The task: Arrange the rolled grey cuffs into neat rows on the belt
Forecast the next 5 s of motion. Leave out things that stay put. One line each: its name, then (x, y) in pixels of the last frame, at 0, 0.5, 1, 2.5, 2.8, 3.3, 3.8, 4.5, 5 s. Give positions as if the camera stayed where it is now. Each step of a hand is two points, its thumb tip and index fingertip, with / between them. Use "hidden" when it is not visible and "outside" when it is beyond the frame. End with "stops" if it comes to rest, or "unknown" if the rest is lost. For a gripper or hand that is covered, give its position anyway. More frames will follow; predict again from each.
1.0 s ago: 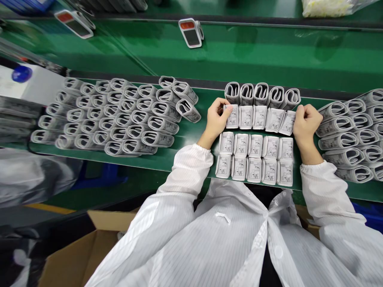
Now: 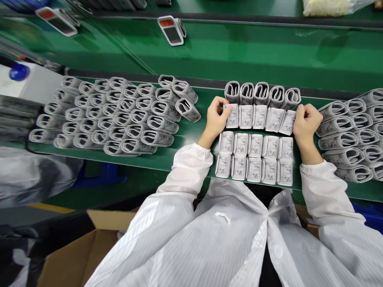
left hand: (231, 105)/(227, 107) (231, 105)/(227, 107) (231, 105)/(226, 107) (225, 102)/(224, 107) (223, 102)/(221, 105) (221, 101)/(219, 105) (228, 103)/(225, 107) (222, 103)/(224, 108) (223, 102)/(223, 108)

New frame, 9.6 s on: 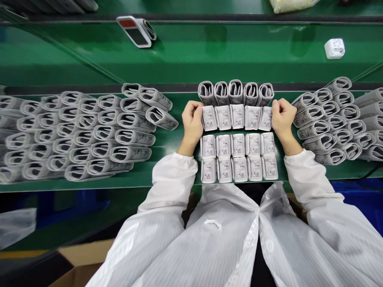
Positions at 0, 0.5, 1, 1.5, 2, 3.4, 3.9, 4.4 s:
row of five rolled grey cuffs: (237, 116) (237, 116) (237, 116) (237, 116) (238, 117) (237, 116) (238, 117) (233, 109)
left hand: (200, 105)/(202, 110) (200, 105)/(202, 110) (200, 105)/(203, 109) (201, 105)/(203, 110) (204, 106)/(204, 110) (202, 104)/(205, 112) (204, 106)/(208, 111) (192, 111)/(193, 112)
right hand: (274, 98)/(278, 114) (274, 98)/(279, 114) (280, 98)/(278, 113) (280, 97)/(275, 112) (281, 97)/(276, 112) (280, 97)/(276, 112) (280, 97)/(276, 112) (281, 102)/(277, 111)

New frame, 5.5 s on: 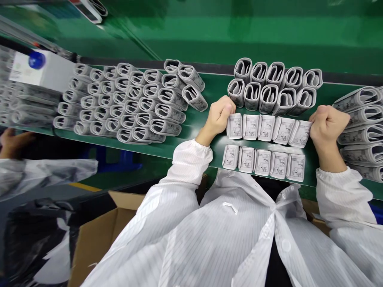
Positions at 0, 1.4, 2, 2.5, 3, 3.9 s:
row of four rolled grey cuffs: (274, 130) (282, 125) (275, 134) (295, 130) stops
rolled grey cuff: (235, 126) (239, 122) (228, 131) (186, 120) (188, 106) (187, 111)
left hand: (230, 106)/(232, 116) (246, 133)/(235, 128) (226, 140)/(222, 140) (187, 126)/(183, 128) (195, 113)/(191, 88) (202, 115)/(191, 88)
right hand: (320, 106)/(310, 124) (309, 129)/(318, 133) (249, 142)/(251, 138) (266, 131)/(269, 126) (265, 134)/(268, 128) (265, 135)/(267, 129)

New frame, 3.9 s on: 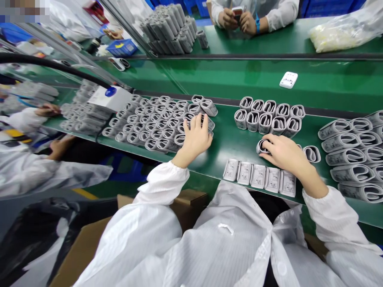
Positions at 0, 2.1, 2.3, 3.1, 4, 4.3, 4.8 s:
row of four rolled grey cuffs: (287, 150) (271, 144) (272, 144) (268, 146) stops
left hand: (211, 133)/(207, 114) (250, 135)/(252, 130) (250, 135)/(252, 130) (246, 136)/(248, 132) (241, 133)/(243, 132) stops

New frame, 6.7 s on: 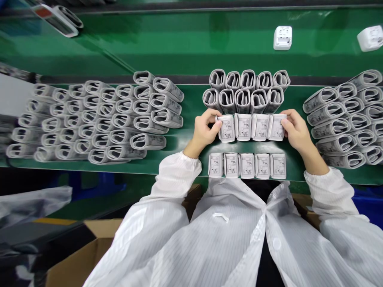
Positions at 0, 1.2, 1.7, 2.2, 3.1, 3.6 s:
row of four rolled grey cuffs: (251, 128) (250, 125) (249, 126) (248, 126) (248, 126) (245, 117)
left hand: (222, 122)/(220, 119) (218, 118)/(216, 117) (220, 118)/(217, 118) (222, 118)/(218, 118) (222, 118)/(218, 118) (207, 122)/(204, 119)
right hand: (281, 120)/(278, 119) (285, 118)/(282, 120) (282, 118)/(280, 120) (284, 116)/(279, 119) (285, 115)/(279, 119) (282, 125)/(286, 121)

